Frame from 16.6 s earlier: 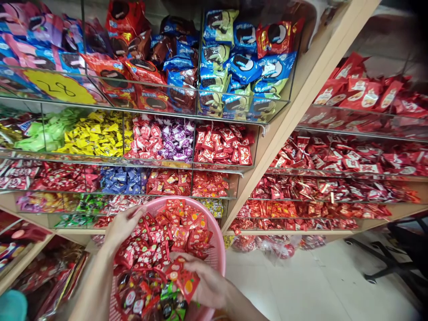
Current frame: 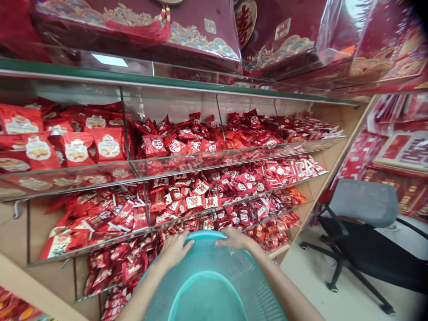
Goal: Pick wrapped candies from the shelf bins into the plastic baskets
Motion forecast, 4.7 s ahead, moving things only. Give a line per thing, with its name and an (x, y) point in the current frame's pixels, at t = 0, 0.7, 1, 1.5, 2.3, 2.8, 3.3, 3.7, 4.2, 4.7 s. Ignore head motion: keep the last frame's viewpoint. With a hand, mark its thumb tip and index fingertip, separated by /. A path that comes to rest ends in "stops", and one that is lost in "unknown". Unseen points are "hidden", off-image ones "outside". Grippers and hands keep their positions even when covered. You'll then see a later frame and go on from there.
teal plastic basket: (209, 285) (224, 292) (215, 304) (206, 291) (200, 285) (195, 304) (195, 304) (195, 304) (195, 304) (193, 292)
red and white wrapped candy: (211, 202) (211, 202) (211, 202) (211, 202) (216, 202) (196, 230) (187, 244) (188, 249) (198, 279) (186, 297)
left hand: (192, 241)/(190, 234) (199, 249)/(195, 242) (189, 249)/(185, 242) (177, 238)/(174, 234) (172, 242)/(169, 232) (179, 232)/(189, 232) (183, 234)/(185, 234) (186, 235)/(188, 235) (199, 264)/(201, 264) (182, 242)/(186, 234)
right hand: (217, 245)/(221, 243) (225, 250)/(227, 247) (211, 244)/(216, 242) (218, 206)/(222, 214) (228, 209)/(227, 211) (202, 239)/(201, 238) (190, 258)/(187, 255) (200, 243)/(195, 247) (207, 231)/(208, 240) (206, 234)/(207, 242)

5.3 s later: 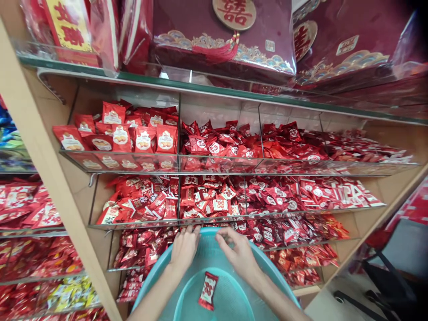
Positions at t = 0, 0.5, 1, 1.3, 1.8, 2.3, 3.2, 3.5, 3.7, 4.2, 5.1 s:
teal plastic basket: (214, 284) (212, 282) (211, 279) (217, 286) (219, 299) (218, 301) (219, 281) (219, 280) (219, 281) (220, 289) (222, 305)
red and white wrapped candy: hidden hidden (199, 190) (207, 205) (230, 293) (217, 284) (226, 281) stops
red and white wrapped candy: (220, 205) (220, 205) (220, 205) (220, 205) (220, 205) (220, 205) (220, 205) (221, 204) (223, 205) (227, 205) (211, 275)
right hand: (218, 235)/(215, 238) (188, 206)/(182, 199) (208, 182)/(203, 184) (212, 192)/(208, 197) (221, 279)/(229, 284) (215, 269)/(213, 275) (220, 211)/(217, 193) (219, 210)/(215, 193) (221, 208)/(218, 193) (225, 209)/(219, 197) (206, 290)/(209, 273)

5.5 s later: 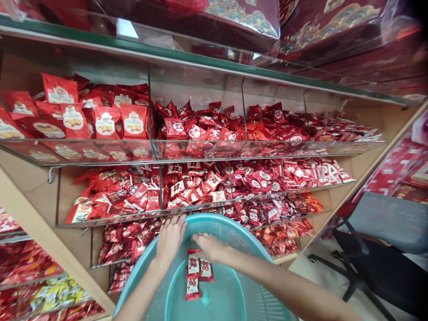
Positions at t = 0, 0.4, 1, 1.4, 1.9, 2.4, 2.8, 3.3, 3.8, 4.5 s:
teal plastic basket: (206, 275) (207, 274) (206, 269) (207, 267) (207, 267) (206, 266) (204, 270) (204, 273) (204, 273) (207, 275)
red and white wrapped candy: (213, 181) (214, 182) (213, 181) (214, 180) (217, 186) (207, 271) (197, 263) (196, 264) stops
right hand: (195, 257)/(192, 243) (216, 192)/(217, 193) (212, 187)/(216, 197) (214, 186)/(218, 196) (222, 187)/(223, 191) (214, 264)/(222, 267) (205, 262)/(205, 261) (194, 256)/(205, 271) (204, 172)/(203, 177) (219, 180)/(224, 183)

